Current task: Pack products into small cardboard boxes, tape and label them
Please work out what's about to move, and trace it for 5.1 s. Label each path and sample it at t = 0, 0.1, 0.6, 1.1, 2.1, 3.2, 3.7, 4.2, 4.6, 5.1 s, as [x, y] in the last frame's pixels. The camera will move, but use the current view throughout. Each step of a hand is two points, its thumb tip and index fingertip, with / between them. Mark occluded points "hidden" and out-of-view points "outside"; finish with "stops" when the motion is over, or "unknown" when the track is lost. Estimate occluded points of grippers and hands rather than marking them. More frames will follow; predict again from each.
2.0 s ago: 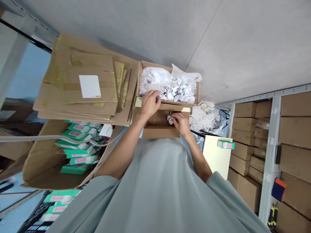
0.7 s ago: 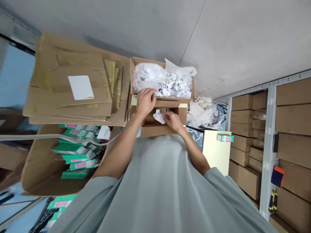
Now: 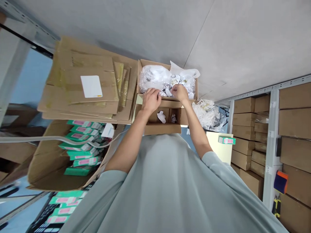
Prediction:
small cardboard box: [163, 119] [163, 119] [163, 119] [160, 119] [199, 145] [226, 173] stops
green and pink product box: [227, 140] [227, 140] [227, 140] [227, 140] [227, 140] [227, 140] [227, 140] [242, 150] [236, 179] [219, 169]
crumpled paper ball: [173, 118] [173, 118] [173, 118] [173, 118] [197, 146] [218, 174] [217, 174] [217, 174] hidden hidden
crumpled paper ball: [161, 116] [161, 116] [161, 116] [161, 116] [192, 133] [223, 160] [220, 159] [220, 159] hidden hidden
crumpled paper ball: hidden [174, 88] [174, 91] [160, 118] [194, 141] [220, 167] [217, 166] [217, 166] hidden hidden
left hand: [159, 95]/[163, 93] [159, 95]/[163, 93] [159, 95]/[164, 93] [137, 116]/[136, 110] [189, 133]/[191, 129] [227, 157]/[227, 154] [227, 148]/[224, 140] [235, 154]/[239, 147] [230, 171]/[236, 171] [218, 163]/[220, 164]
right hand: [172, 92]/[170, 91] [172, 91]/[171, 90] [176, 94]/[177, 89] [172, 116]/[174, 111] [214, 159]/[210, 162] [230, 192]/[223, 193] [232, 199]/[226, 198] [239, 200]/[233, 199] [237, 193]/[245, 189] [219, 177]/[220, 174]

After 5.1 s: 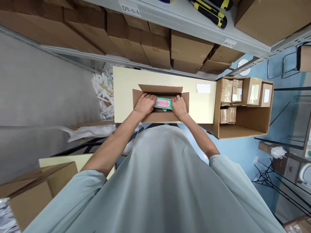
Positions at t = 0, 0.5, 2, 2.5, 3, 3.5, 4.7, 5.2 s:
small cardboard box: [161, 107] [164, 105] [75, 201] outside stops
green and pink product box: [163, 103] [163, 101] [90, 179] [67, 207] [69, 203] stops
left hand: [153, 107]/[158, 99] [147, 104]/[146, 92] [61, 223]/[49, 219] outside outside outside outside outside
right hand: [173, 106]/[171, 102] [184, 105]/[185, 104] [96, 170]/[105, 165] [43, 209]/[54, 199] [8, 232]/[28, 218] outside outside outside

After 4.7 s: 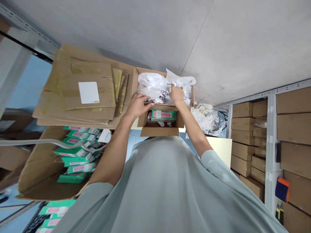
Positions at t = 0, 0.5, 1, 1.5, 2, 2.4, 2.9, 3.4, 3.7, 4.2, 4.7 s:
small cardboard box: [161, 121] [161, 121] [161, 121] [161, 121] [161, 121] [161, 121] [161, 121] [161, 121] [161, 121] [164, 124] [198, 152]
green and pink product box: [163, 115] [163, 115] [163, 115] [163, 115] [163, 115] [163, 115] [163, 115] [163, 115] [163, 115] [167, 119] [194, 146]
crumpled paper ball: hidden hidden [172, 93] [171, 103] [170, 114] [172, 115] [171, 115] [169, 115] [168, 114] [172, 118] [201, 150]
small translucent plastic bag: [151, 99] [151, 100] [154, 98] [160, 97] [161, 106] [162, 112] [156, 120] [157, 120] [158, 122] [160, 124] [192, 152]
left hand: [153, 104]/[152, 100] [154, 104]/[153, 98] [154, 101]/[157, 97] [159, 100]/[162, 94] [168, 116]/[174, 109] [167, 119]/[172, 116] [157, 125]/[160, 121] [151, 119]/[155, 115] [141, 120]/[139, 114] [144, 122]/[143, 123] [186, 142]/[183, 142]
right hand: [172, 93]/[170, 88] [176, 94]/[173, 91] [171, 95]/[170, 94] [164, 99]/[162, 99] [175, 113]/[172, 114] [177, 115]/[175, 114] [160, 120]/[156, 119] [163, 118]/[161, 114] [181, 118]/[183, 117] [185, 130]/[185, 131] [209, 162]/[206, 163]

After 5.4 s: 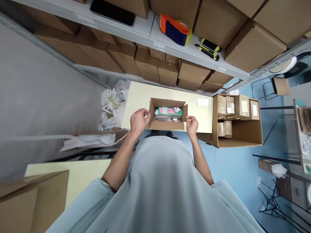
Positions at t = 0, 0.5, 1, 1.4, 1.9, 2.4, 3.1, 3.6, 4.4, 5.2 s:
small cardboard box: [168, 115] [168, 117] [168, 111] [168, 114] [171, 110] [173, 105] [143, 96] stops
orange and blue tape dispenser: [175, 30] [175, 30] [175, 30] [175, 30] [175, 30] [175, 30] [167, 21] [150, 76] [156, 98] [150, 98]
left hand: [149, 114]/[149, 115] [158, 131]/[160, 122] [156, 113]/[155, 99] [155, 113]/[155, 111] [158, 109]/[158, 109] [163, 101]/[164, 101] [153, 67]/[157, 66] [150, 95]/[152, 92] [154, 110]/[159, 108] [134, 97]/[139, 101]
right hand: [187, 116]/[187, 118] [171, 130]/[175, 124] [180, 112]/[186, 103] [180, 114]/[181, 113] [184, 109]/[182, 109] [183, 85]/[182, 85] [173, 35]/[176, 28] [148, 87]/[156, 85] [154, 101]/[159, 107] [153, 114]/[161, 111]

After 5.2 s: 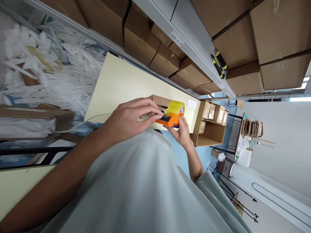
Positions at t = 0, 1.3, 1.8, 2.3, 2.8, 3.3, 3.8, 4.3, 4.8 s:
small cardboard box: [159, 105] [159, 105] [159, 105] [159, 105] [171, 112] [173, 109] [171, 109] [167, 109] [166, 109]
orange and blue tape dispenser: [172, 115] [179, 111] [175, 111] [176, 113] [176, 113] [174, 112] [195, 117] [187, 115] [183, 117]
left hand: [161, 115]/[161, 117] [144, 105]/[141, 106] [142, 106]/[141, 107] [148, 107]/[144, 104] [151, 106]/[149, 106] [149, 104]/[148, 105] stops
right hand: [163, 126]/[167, 120] [180, 118]/[181, 116] [175, 117]/[181, 118] [175, 122]/[180, 119] [176, 122]/[181, 120] [178, 120]/[183, 118] [202, 122]/[202, 122] [189, 121]/[192, 120] [184, 120]/[185, 119]

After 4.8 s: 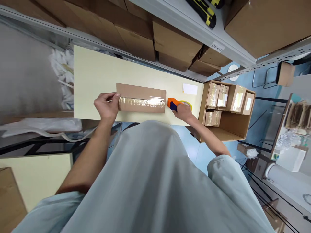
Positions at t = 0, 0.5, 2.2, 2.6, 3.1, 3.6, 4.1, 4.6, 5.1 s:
small cardboard box: [141, 98] [113, 99] [143, 100] [143, 98] [141, 93] [141, 94] [115, 93] [107, 92] [107, 92]
orange and blue tape dispenser: [179, 106] [178, 63] outside outside outside outside outside outside outside
left hand: [118, 95]/[118, 95] [132, 57]/[137, 58] unknown
right hand: [173, 111]/[177, 110] [171, 73]/[179, 68] [161, 99]/[164, 98] [158, 97]/[171, 95] [162, 99]/[163, 98] [157, 113]/[157, 111] [146, 37]/[149, 28] outside outside

